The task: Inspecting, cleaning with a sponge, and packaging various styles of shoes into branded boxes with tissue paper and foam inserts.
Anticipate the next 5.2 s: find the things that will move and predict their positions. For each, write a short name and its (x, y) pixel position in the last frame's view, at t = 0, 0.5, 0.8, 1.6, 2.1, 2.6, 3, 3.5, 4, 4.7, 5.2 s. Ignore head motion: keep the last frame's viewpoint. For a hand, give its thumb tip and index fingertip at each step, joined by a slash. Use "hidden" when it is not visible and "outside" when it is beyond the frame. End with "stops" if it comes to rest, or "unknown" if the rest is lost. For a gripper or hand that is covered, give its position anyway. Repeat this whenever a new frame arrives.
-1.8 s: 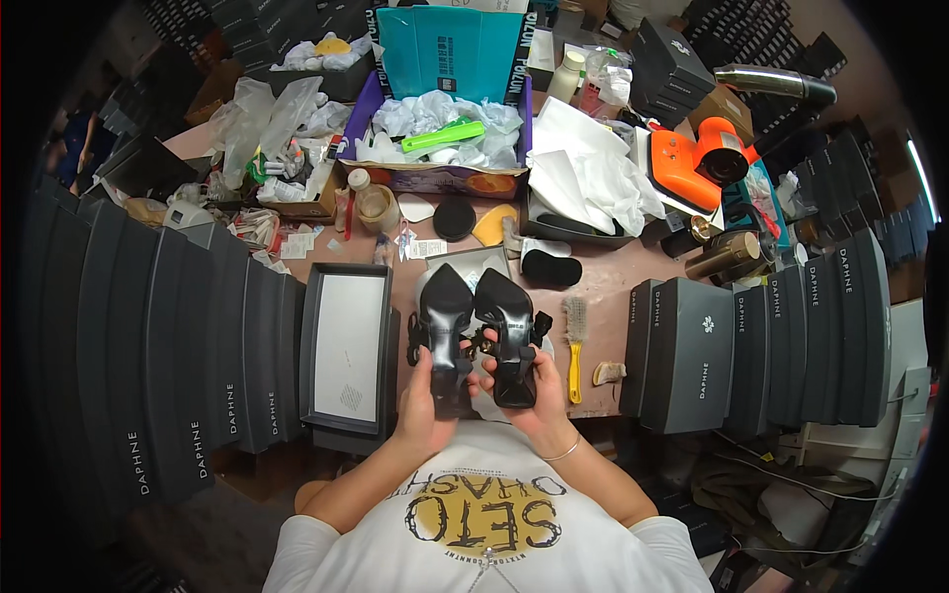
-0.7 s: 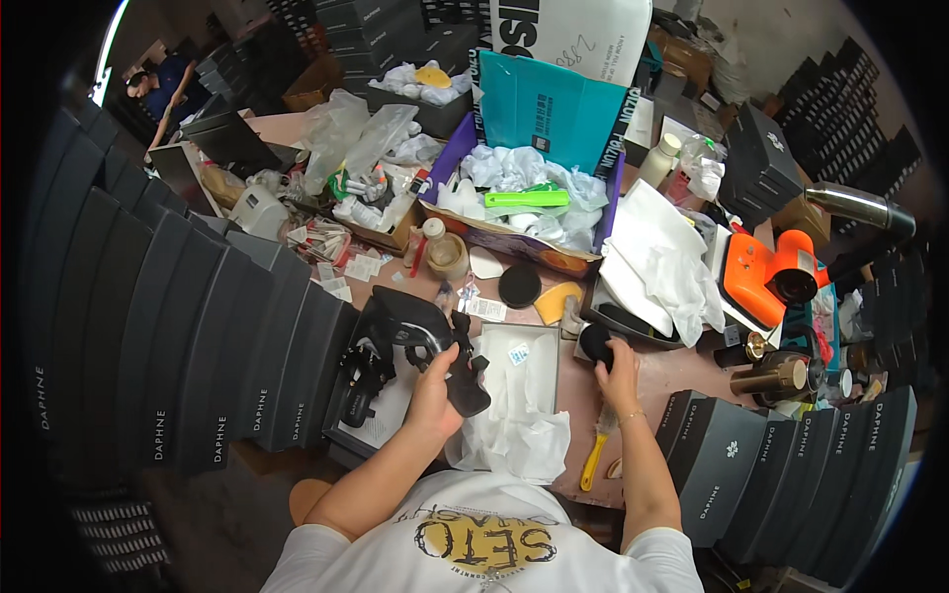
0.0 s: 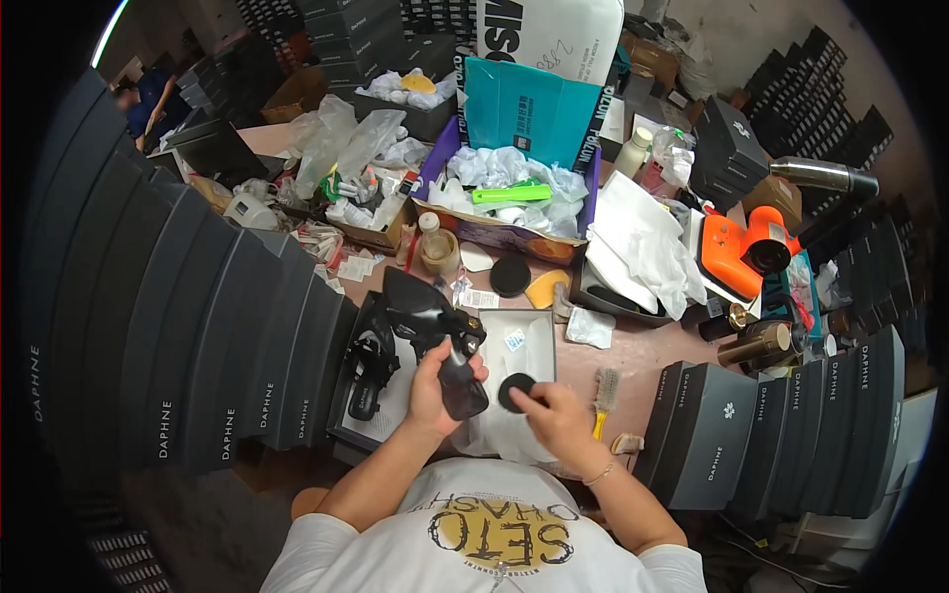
black pointed high-heel shoe: (434, 335) (474, 352) (484, 366) (629, 453) (628, 391) (563, 390) (567, 397) (565, 399) (590, 457) (495, 509) (531, 571)
black oval sponge: (517, 391) (555, 397) (573, 347) stops
white translucent shoe bag: (501, 436) (501, 436) (501, 436) (538, 429) (572, 342) (523, 418) (508, 381) (510, 408) (542, 449) (465, 498) (521, 577)
left hand: (443, 335)/(464, 343) (474, 377)/(499, 368) (480, 395)/(503, 384) (539, 415)/(535, 406) (551, 420)/(557, 407) (517, 392)/(521, 382) (470, 373)/(466, 380) (480, 382)/(487, 382) (534, 404)/(537, 390) (458, 533)/(470, 534) outside
right hand: (531, 410)/(512, 390) (568, 416)/(558, 396) (544, 410)/(542, 356) (631, 498)/(611, 468) (626, 428)/(610, 393) (570, 420)/(551, 399) (575, 412)/(560, 400) (573, 414)/(559, 402) (598, 505)/(590, 496) (521, 516)/(509, 503) (532, 571)/(531, 547)

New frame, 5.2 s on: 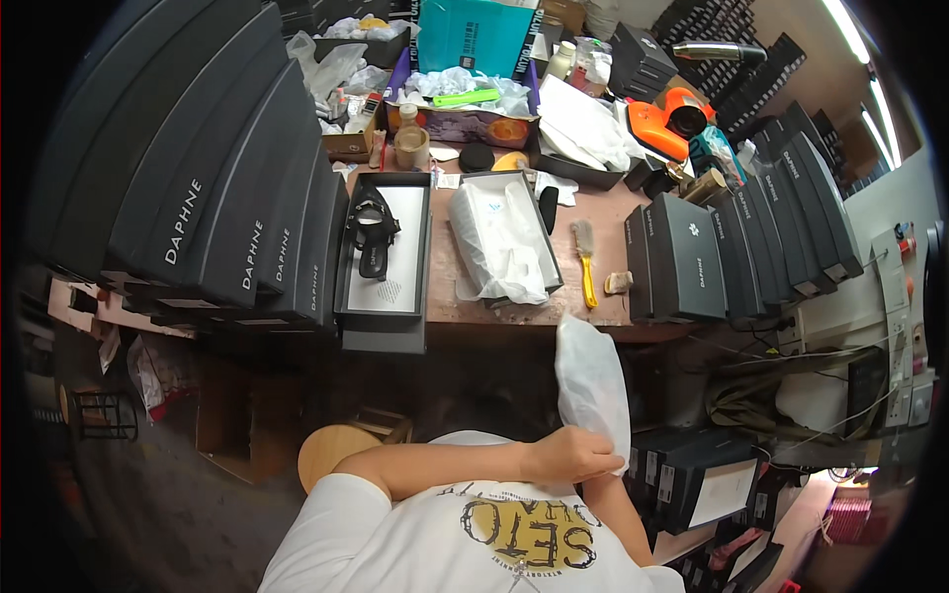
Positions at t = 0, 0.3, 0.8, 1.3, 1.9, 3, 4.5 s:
black pointed high-heel shoe: (593, 393) (604, 392) (581, 315) (635, 328) (540, 217) (480, 252) hidden
white translucent shoe bag: (592, 388) (605, 394) (576, 338) (621, 339) (531, 229) (480, 259) hidden
white translucent shoe bag: (513, 279) (513, 279) (513, 279) (531, 265) (429, 234) (443, 326) (457, 281)
white striped tissue paper sheet: (474, 234) (474, 234) (474, 234) (474, 234) (474, 234) (474, 234) (555, 230)
left hand: (604, 468)/(615, 463) (609, 488)/(619, 486) (564, 359)/(564, 350) (529, 311)/(528, 265) (457, 273)/(465, 260) (519, 336)/(506, 358) (529, 261)/(524, 246)
right hand: (595, 389)/(581, 368) (609, 402)/(601, 379) (542, 416)/(542, 390) (635, 340)/(626, 328) (555, 232)/(533, 232) (489, 277)/(496, 257) (594, 234)/(586, 220)

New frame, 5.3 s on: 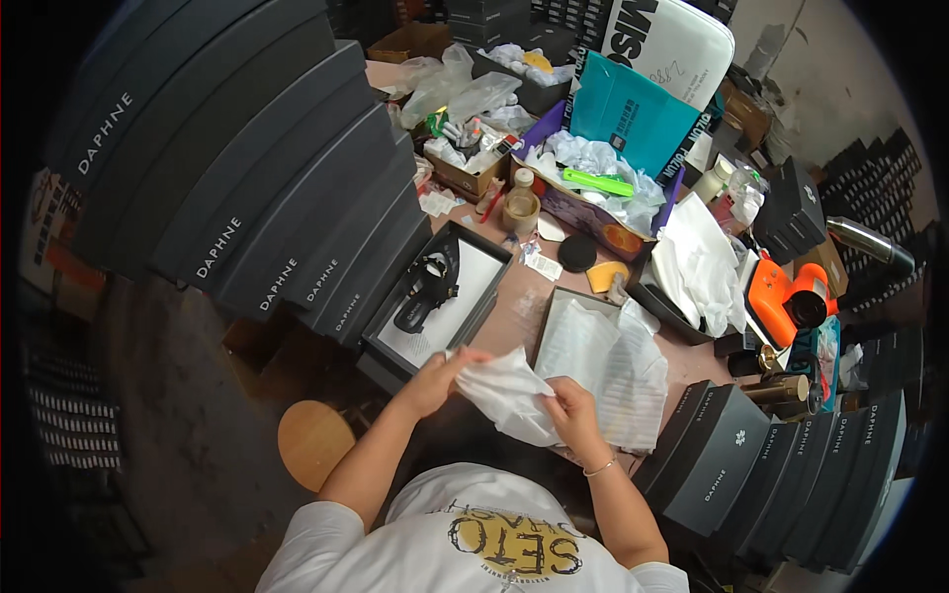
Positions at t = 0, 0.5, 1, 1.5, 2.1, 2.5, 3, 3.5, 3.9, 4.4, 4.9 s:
black pointed high-heel shoe: (430, 283) (430, 283) (445, 282) (379, 469) (395, 493) (401, 489) (427, 502) (513, 466) (538, 437) (534, 400) (524, 391)
white translucent shoe bag: (509, 394) (422, 475) (363, 445) (373, 476) (379, 483) (390, 474) (402, 462) (457, 437) (471, 424) (466, 387) (460, 380)
crumpled white paper stuffing: hidden hidden hidden (376, 441) (386, 456) (412, 472) (457, 453) (500, 431) (531, 414) (537, 385) hidden
left hand: (462, 345)/(489, 365) (413, 482)/(427, 472) (331, 459)/(336, 449) (335, 422)/(377, 404) (368, 425)/(409, 430) (406, 431)/(445, 445) (430, 519)/(450, 498) (507, 486)/(511, 476) (532, 463)/(536, 451) (529, 433)/(532, 418) (523, 424)/(524, 410)
right hand: (537, 401)/(541, 394) (414, 486)/(407, 472) (442, 304)/(468, 296) (442, 504)/(432, 472) (459, 493)/(458, 475) (387, 549)/(390, 537) (430, 475)/(430, 463) (515, 438)/(518, 429) (544, 435)/(547, 422) (534, 402)/(538, 385) (523, 386)/(524, 371)

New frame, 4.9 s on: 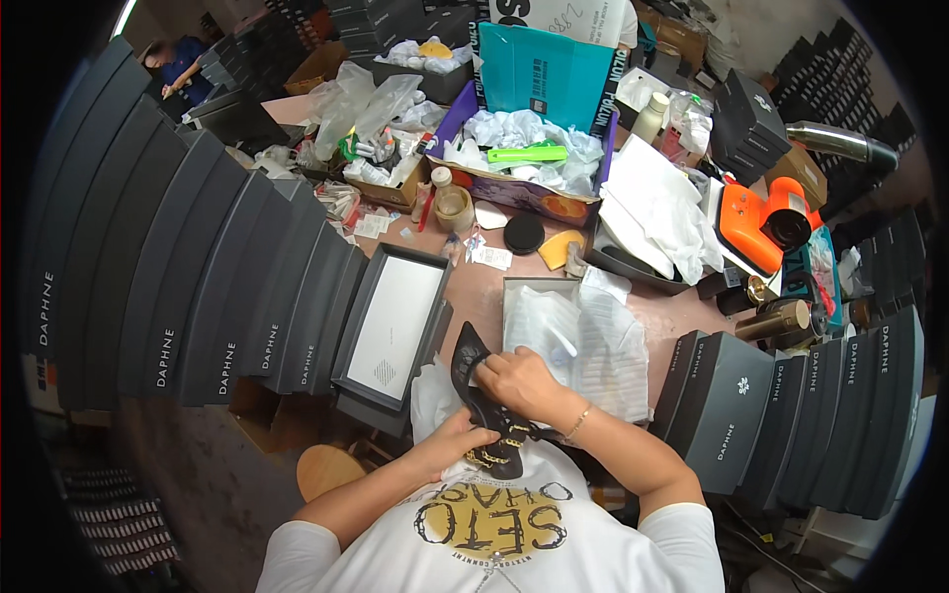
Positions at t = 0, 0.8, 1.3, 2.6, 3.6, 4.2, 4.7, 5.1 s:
black pointed high-heel shoe: (486, 403) (481, 405) (486, 414) (479, 417) (479, 416) (490, 410) (500, 403) (512, 317)
white translucent shoe bag: (433, 399) (433, 402) (436, 408) (429, 412) (428, 411) (438, 405) (448, 397) (448, 383)
white foam insert: hidden (559, 382) (497, 396) (469, 392) (477, 389) hidden hidden hidden
crumpled white paper stuffing: hidden hidden hidden hidden hidden (486, 388) (500, 374) (521, 303)
left hand: (496, 434)/(498, 417) (481, 448)/(493, 420) (487, 456)/(497, 424) (480, 448)/(490, 427) (480, 446)/(490, 428) (493, 446)/(502, 423) (502, 447)/(512, 416) (518, 357)/(522, 331)
right hand: (491, 394)/(488, 379) (578, 390)/(578, 382) (517, 416)/(518, 409) (505, 407)/(503, 392) (552, 381)/(554, 365) (493, 408)/(498, 385) (495, 388)/(507, 329) (497, 433)/(539, 334)

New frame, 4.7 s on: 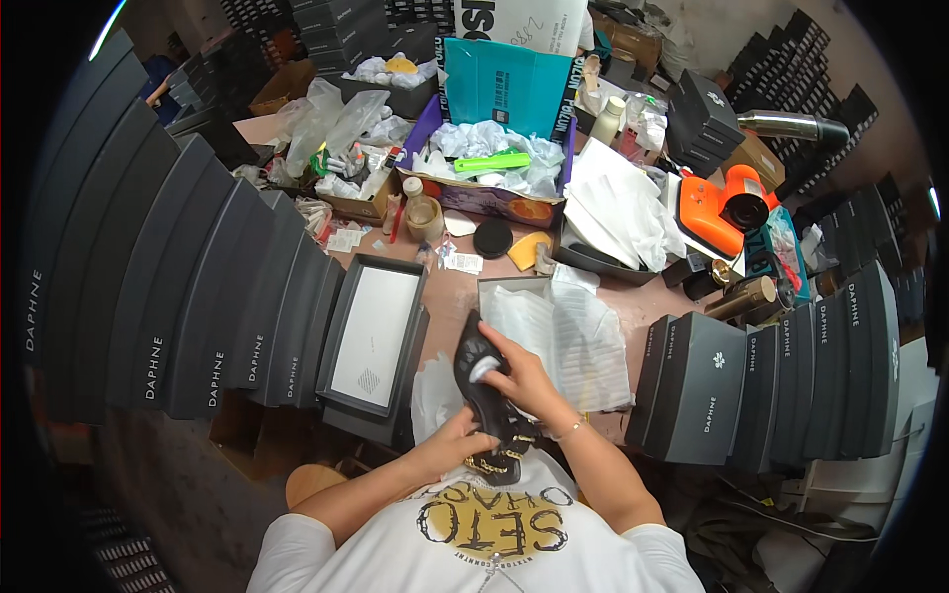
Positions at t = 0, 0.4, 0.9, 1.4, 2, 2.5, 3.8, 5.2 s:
black pointed high-heel shoe: (486, 396) (491, 310) (622, 367) (513, 357) (465, 325) (523, 388) (543, 330) (444, 380)
white translucent shoe bag: (434, 396) (434, 380) (452, 351) (465, 271) (455, 305) (513, 332) (545, 347) (443, 374)
crumpled white paper stuffing: (483, 368) (498, 296) hidden hidden hidden hidden hidden hidden
left hand: (493, 439)/(499, 409) (500, 346)/(501, 324) (466, 299)/(478, 273) (465, 319)/(463, 303) (466, 380)/(484, 365) (471, 341)/(477, 319) (498, 433)/(472, 357) (404, 357)/(409, 328)
right hand: (480, 382)/(486, 324) (488, 423)/(518, 322) (631, 434)/(628, 378) (516, 381)/(511, 363) (474, 392)/(470, 367) (540, 387)/(516, 384) (536, 363)/(536, 340) (576, 397)/(531, 373)

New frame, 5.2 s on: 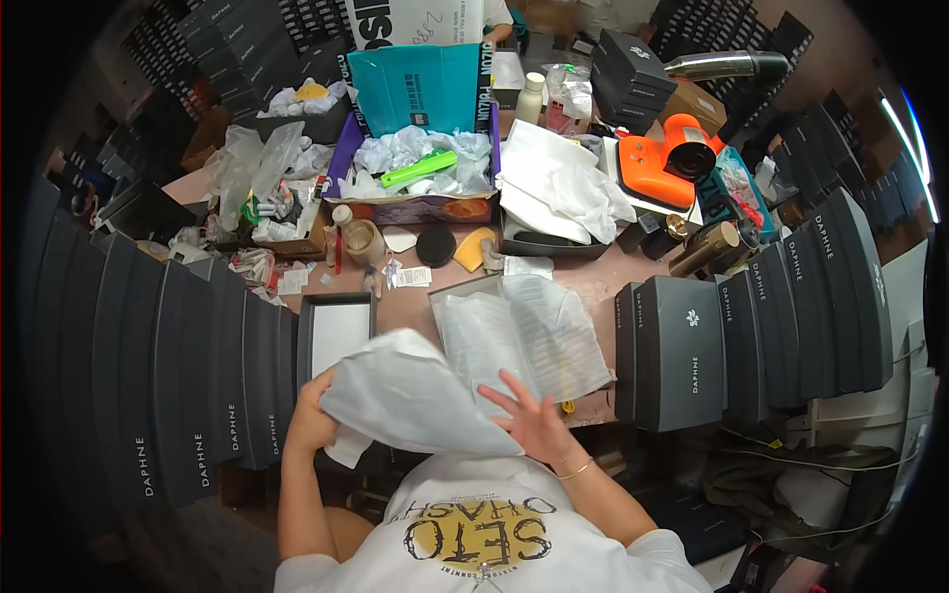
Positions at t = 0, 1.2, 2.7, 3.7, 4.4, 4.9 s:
black pointed high-heel shoe: (415, 403) (491, 340) hidden hidden hidden hidden
white translucent shoe bag: (412, 397) (491, 340) hidden hidden hidden hidden
dark grey shoebox base: (483, 350) (483, 350) (839, 283) (893, 329) hidden hidden
dark grey DAPHNE box lid: (337, 344) (339, 367) (819, 248) (893, 269) stops
white striped tissue paper sheet: (526, 338) (545, 326) hidden hidden hidden hidden
grey shoebox with white graphic logo: (352, 461) (352, 461) hidden hidden (341, 416) (420, 404)
left hand: (367, 393)/(364, 363) (377, 410)/(361, 399) (781, 381)/(766, 254) (849, 377)/(845, 314) (334, 487)/(320, 470) (422, 422)/(424, 421)
right hand: (546, 394)/(496, 378) (542, 356)/(546, 342) (879, 355)/(880, 307) (876, 392)/(873, 374) (364, 432)/(390, 399) (477, 400)/(484, 398)

